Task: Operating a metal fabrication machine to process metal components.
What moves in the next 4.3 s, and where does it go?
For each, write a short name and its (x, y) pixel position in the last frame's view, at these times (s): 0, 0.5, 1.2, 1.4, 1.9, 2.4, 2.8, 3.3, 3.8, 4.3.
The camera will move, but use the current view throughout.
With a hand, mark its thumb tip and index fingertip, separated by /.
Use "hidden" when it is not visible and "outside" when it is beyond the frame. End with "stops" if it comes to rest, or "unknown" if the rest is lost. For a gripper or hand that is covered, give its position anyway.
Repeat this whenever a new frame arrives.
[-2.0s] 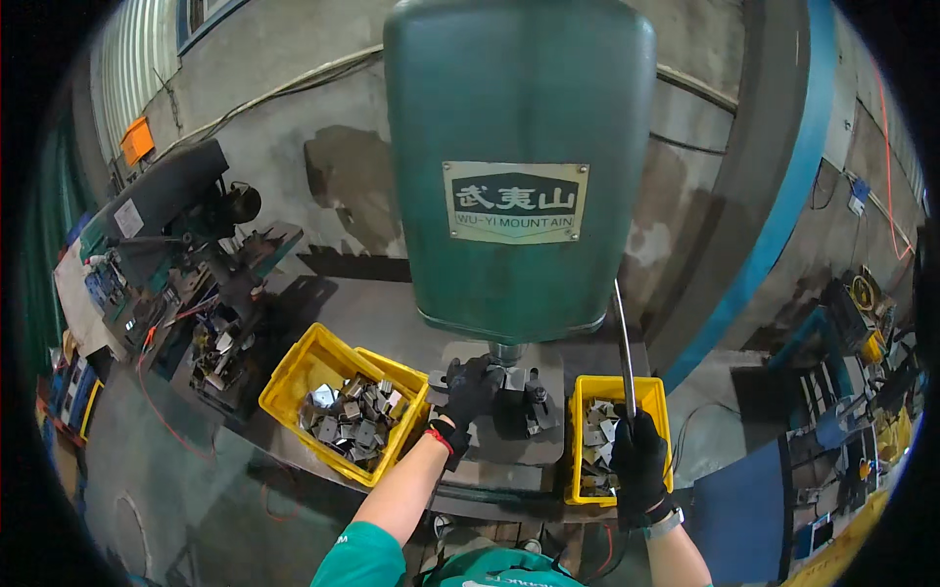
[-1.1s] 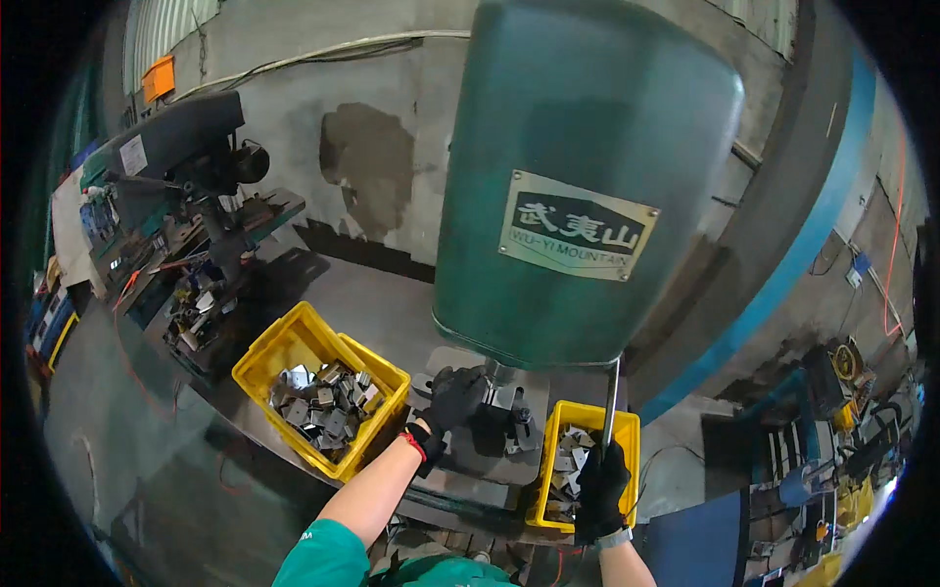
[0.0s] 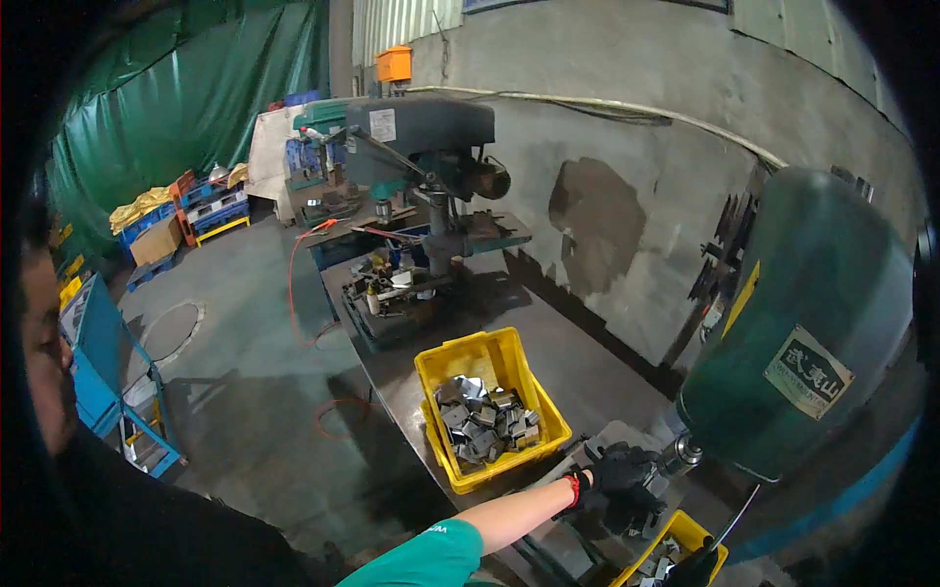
steel feed lever with black ball knob: (734, 519) (737, 514) (743, 520) (748, 524) (751, 526) (748, 533) (757, 531) (758, 525) (750, 525) (749, 524)
small bent metal plate: (655, 481) (653, 479) (655, 474) (660, 482) (637, 473) (629, 459) (622, 445) (584, 479) (614, 482) (636, 482)
left hand: (644, 472)/(653, 460) (642, 468)/(650, 456) (645, 476)/(656, 455) (648, 479)/(655, 459) (643, 461)/(639, 466) (664, 436)/(664, 444) (619, 443)/(637, 437) (583, 480)/(597, 477) (612, 486)/(619, 476) (627, 495)/(632, 482)
right hand: (700, 557)/(706, 546) (695, 556)/(707, 543) (715, 564)/(715, 549) (711, 571)/(706, 559) (711, 579)/(715, 569) (712, 580)/(714, 569) (725, 577)/(720, 565) (727, 579)/(724, 565) (713, 576)/(716, 564) (713, 574)/(714, 561)

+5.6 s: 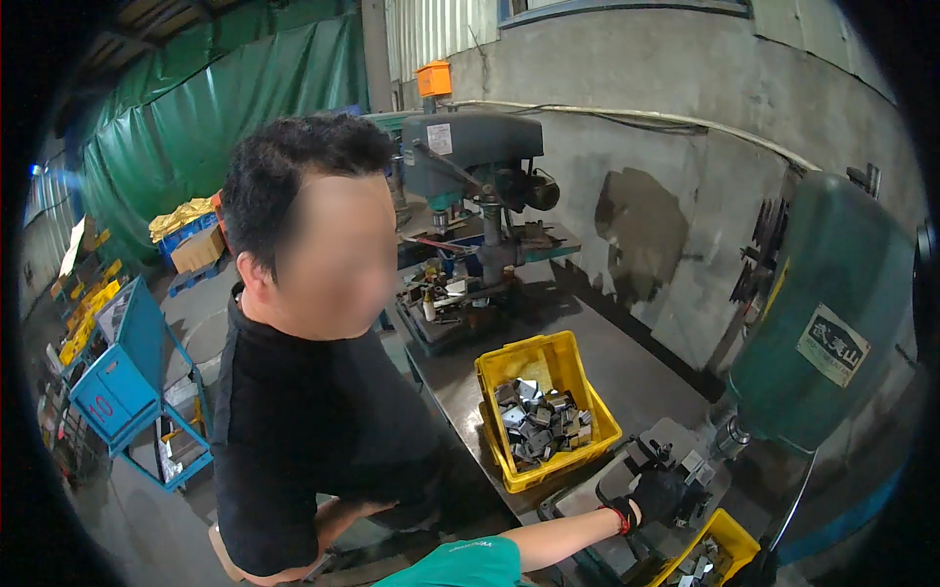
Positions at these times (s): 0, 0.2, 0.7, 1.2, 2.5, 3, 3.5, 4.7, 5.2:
steel feed lever with black ball knob: (793, 505) (795, 513) (787, 510) (778, 519) (765, 515) (761, 517) (769, 512) (785, 507) (781, 501)
left hand: (680, 491)/(675, 487) (689, 501)/(695, 490) (683, 471)/(679, 444) (686, 475)/(691, 452) (676, 478)/(687, 454) (684, 472)/(691, 452) (683, 470)/(690, 448) (686, 466)/(690, 449) (687, 462)/(691, 448)
right hand: (759, 562)/(762, 548) (765, 557)/(763, 543) (754, 557)/(757, 546) (744, 557)/(750, 545) (737, 548)/(741, 538) (732, 545)/(738, 536) (737, 545)/(742, 536) (744, 562)/(765, 540) (743, 554)/(756, 539)

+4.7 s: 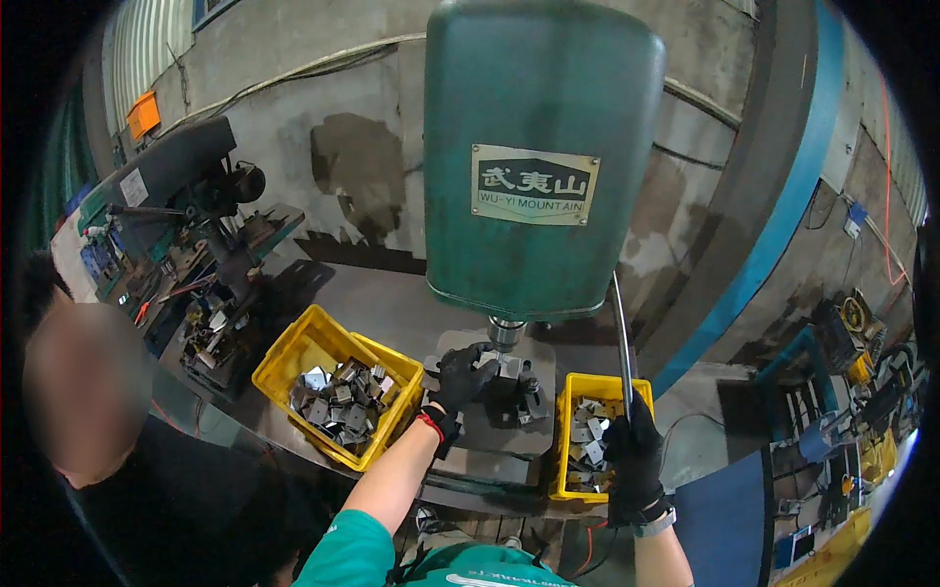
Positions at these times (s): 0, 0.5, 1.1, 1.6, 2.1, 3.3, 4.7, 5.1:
steel feed lever with black ball knob: (624, 355) (619, 351) (622, 351) (614, 356) (606, 362) (618, 363) (640, 357) (640, 357)
left hand: (495, 365)/(490, 348) (495, 361)/(491, 346) (504, 359)/(499, 346) (487, 356)/(488, 344) (477, 364)/(480, 356) (445, 368)/(435, 347) (370, 382)/(355, 373) (191, 317)/(185, 319)
right hand: (620, 425)/(627, 394) (615, 416)/(618, 395) (622, 404)/(622, 392) (609, 408)/(613, 386) (608, 407)/(606, 390) (620, 410)/(625, 392) (571, 368)/(566, 363) (534, 353)/(530, 349)

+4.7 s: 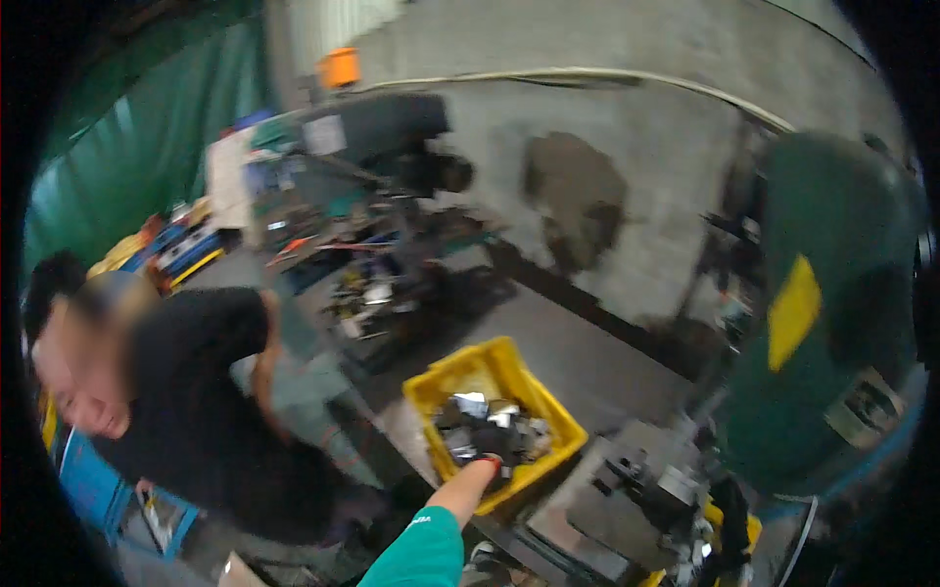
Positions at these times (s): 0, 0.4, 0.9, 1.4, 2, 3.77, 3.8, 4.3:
small bent metal plate: (677, 483) (677, 483) (666, 476) (671, 478) hidden hidden hidden (763, 579)
left hand: (515, 428)/(502, 413) (343, 299)/(335, 298) (396, 382)/(404, 372) (497, 452)/(492, 428) (479, 435)/(468, 431) (502, 495)/(509, 486) (504, 496)/(512, 487) (588, 503)/(598, 493)
right hand: (715, 488)/(712, 481) (689, 461)/(686, 455) (681, 472)/(676, 467) (683, 482)/(682, 474) (691, 502)/(693, 493) outside outside (751, 562)/(750, 551)

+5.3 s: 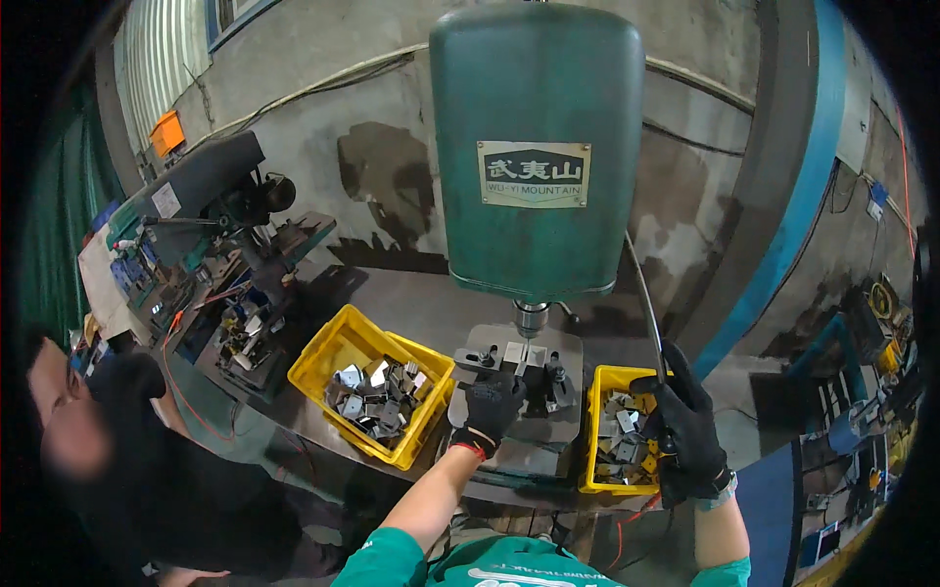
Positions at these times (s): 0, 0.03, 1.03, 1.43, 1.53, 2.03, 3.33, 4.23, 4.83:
steel feed lever with black ball knob: (649, 318) (649, 318) (640, 337) (645, 348) (642, 343) (635, 342) (647, 335) (654, 343) (646, 345)
small bent metal plate: (520, 361) (520, 361) (524, 355) (533, 357) (533, 357) (535, 354) (538, 347) (550, 349) (531, 358)
left hand: (522, 383)/(515, 385) (522, 382)/(515, 385) (524, 368)/(518, 339) (533, 366)/(529, 343) (531, 367)/(521, 340) (537, 368)/(525, 342) (538, 362)/(525, 334) (537, 357)/(521, 332) (528, 361)/(520, 346)
right hand: (660, 389)/(667, 348) (659, 389)/(667, 348) (639, 398)/(636, 376) (648, 395)/(642, 383) (643, 383)/(631, 384) (643, 379)/(632, 372) (649, 389)/(642, 382) (664, 394)/(657, 391) (649, 401)/(648, 382)

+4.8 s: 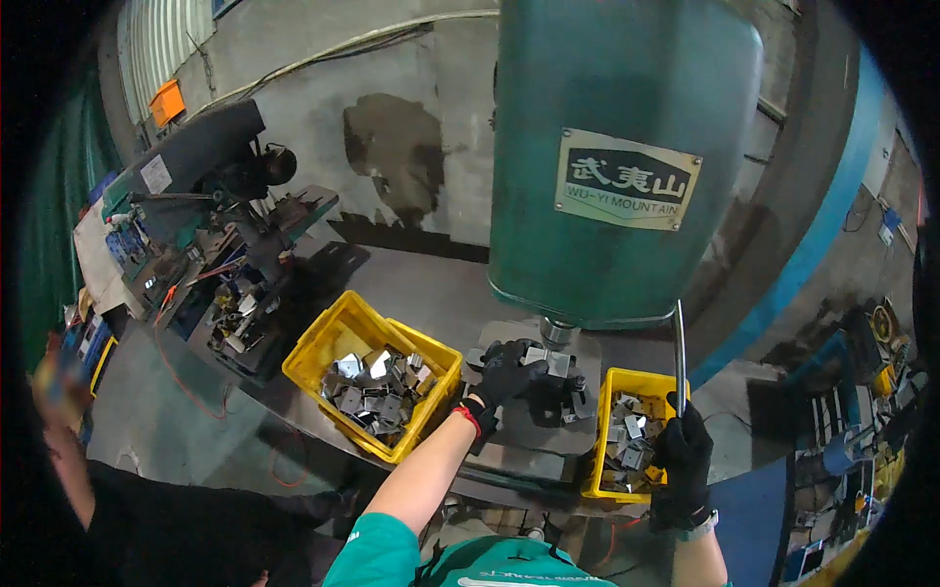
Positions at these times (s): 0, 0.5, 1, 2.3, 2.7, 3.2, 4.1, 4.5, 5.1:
steel feed lever with black ball knob: (680, 367) (674, 364) (671, 364) (661, 351) (660, 352) (659, 361) (664, 355) stops
small bent metal plate: (545, 361) (542, 362) (543, 362) (556, 358) (559, 357) (543, 360) (533, 361) (530, 358) (518, 386)
left hand: (542, 365)/(533, 347) (540, 361)/(534, 346) (542, 359)/(536, 346) (536, 358)/(537, 344) (534, 357)/(535, 341) (527, 356)/(532, 353) (536, 350)/(519, 357) (538, 340)/(537, 339) (521, 409)/(523, 358)
right hand: (674, 422)/(673, 402) (672, 418)/(667, 397) (664, 417)/(662, 396) (649, 392)/(641, 378) (655, 396)/(647, 381) (649, 404)/(649, 388) (655, 410)/(653, 397) (667, 415)/(662, 403) (663, 420)/(660, 405)

